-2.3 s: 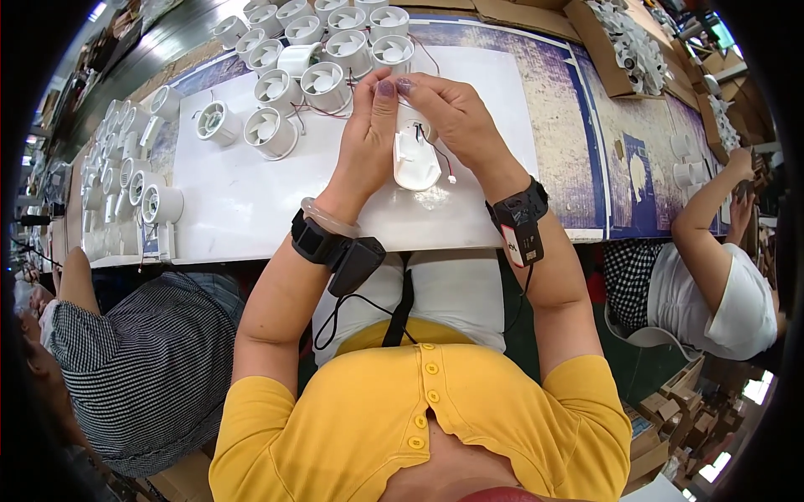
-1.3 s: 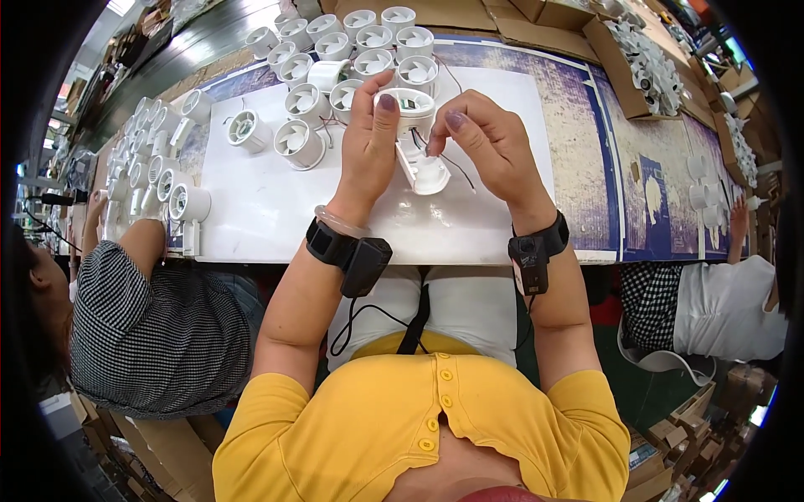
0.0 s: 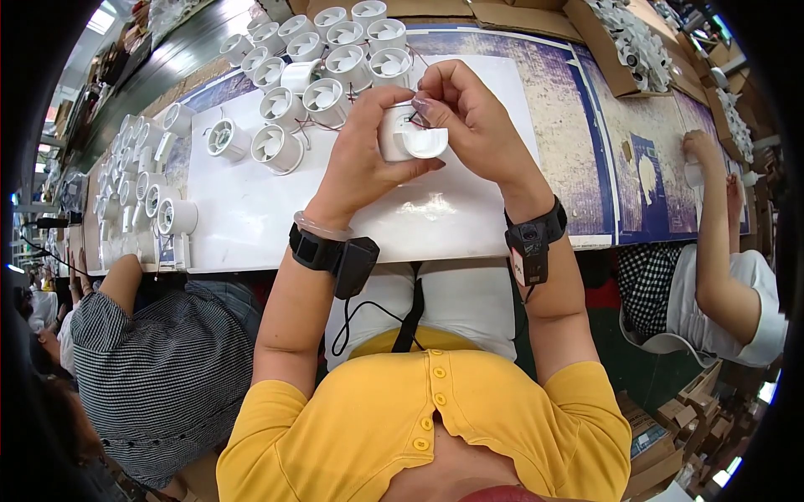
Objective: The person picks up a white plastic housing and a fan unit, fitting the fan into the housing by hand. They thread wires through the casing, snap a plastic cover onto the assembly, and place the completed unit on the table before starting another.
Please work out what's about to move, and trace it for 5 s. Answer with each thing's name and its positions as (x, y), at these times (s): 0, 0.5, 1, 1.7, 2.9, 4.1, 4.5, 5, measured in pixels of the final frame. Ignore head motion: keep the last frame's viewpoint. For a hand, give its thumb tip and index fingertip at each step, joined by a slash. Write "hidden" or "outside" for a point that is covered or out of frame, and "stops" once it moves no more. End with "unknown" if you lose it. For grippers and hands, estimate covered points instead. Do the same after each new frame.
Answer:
white plastic fan housing with handle and wires: (407, 133) (418, 141) (416, 138) (427, 151) (405, 133) (417, 136) (427, 148) (394, 128)
left hand: (435, 159)/(408, 93) (429, 160)/(425, 110) (429, 163)/(428, 116) (450, 171)/(447, 109) (428, 151)/(397, 86) (427, 159)/(421, 105) (433, 170)/(423, 106) (431, 157)/(382, 99)
right hand: (420, 103)/(419, 89) (436, 88)/(437, 78) (447, 65)/(388, 85) (436, 69)/(388, 98) (412, 102)/(403, 96) (429, 104)/(413, 90) (442, 82)/(432, 65) (434, 80)/(414, 71)

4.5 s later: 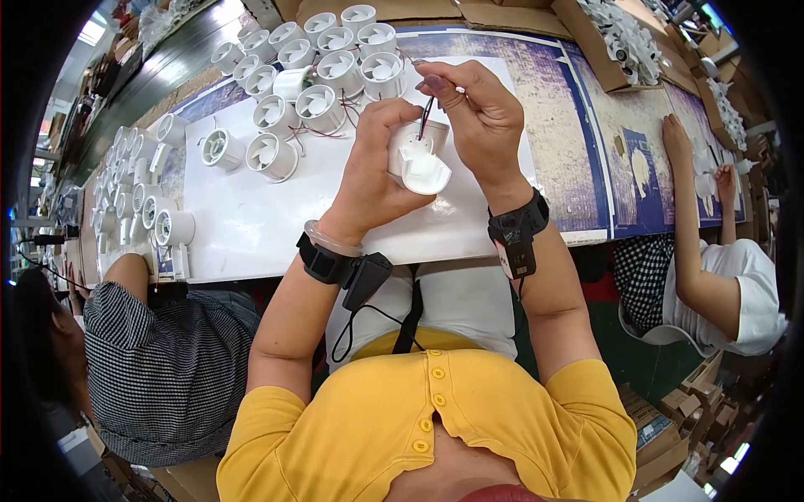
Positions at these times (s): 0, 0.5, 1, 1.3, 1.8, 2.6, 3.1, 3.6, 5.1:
white plastic fan housing with handle and wires: (418, 152) (384, 133) (385, 122) (394, 125) (361, 102) (371, 116) (378, 116) (363, 120) (386, 79)
left hand: (425, 173)/(413, 110) (422, 161)/(371, 104) (422, 145)/(370, 91) (381, 135)/(379, 91) (341, 87)/(355, 77) (342, 95)/(355, 81) (339, 93)/(359, 79) (318, 88)/(350, 84) (406, 104)/(360, 48)
right hand: (430, 86)/(420, 69) (422, 84)/(403, 75) (408, 93)/(383, 86) (414, 96)/(396, 93) (393, 75)/(382, 70) (386, 86)/(378, 78) (405, 85)/(388, 72) (387, 89)/(380, 77) (443, 51)/(430, 24)

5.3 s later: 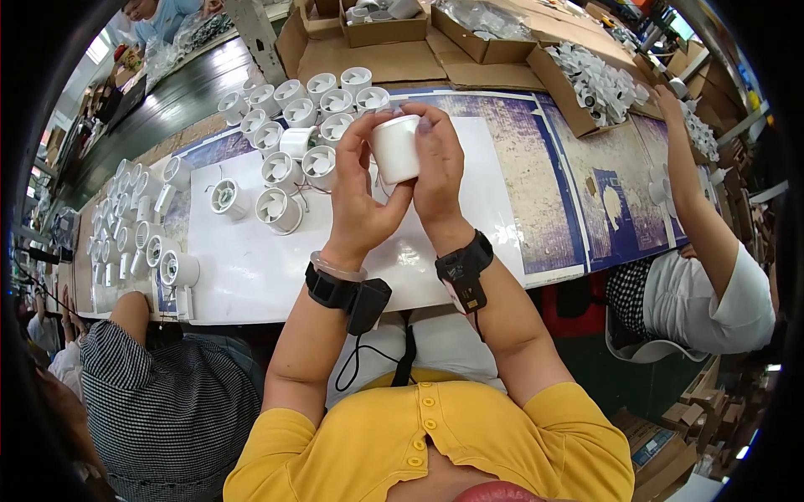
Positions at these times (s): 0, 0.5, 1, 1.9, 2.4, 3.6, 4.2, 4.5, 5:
white plastic fan housing with handle and wires: (397, 148) (372, 176) (379, 154) (373, 159) (377, 165) (385, 177) (413, 152) (383, 140) (395, 164)
left hand: (410, 173)/(373, 118) (384, 174)/(359, 139) (373, 147)/(365, 122) (336, 148)/(350, 126) (344, 158)/(351, 141) (342, 158)/(362, 145) (412, 162)/(378, 123) (401, 165)/(351, 115) (389, 177)/(363, 126)
right hand: (419, 130)/(401, 111) (403, 154)/(382, 141) (408, 137)/(401, 115) (360, 172)/(375, 111) (364, 175)/(375, 118) (410, 139)/(392, 139) (459, 117)/(422, 114) (495, 123)/(466, 99) (443, 141)/(407, 124)

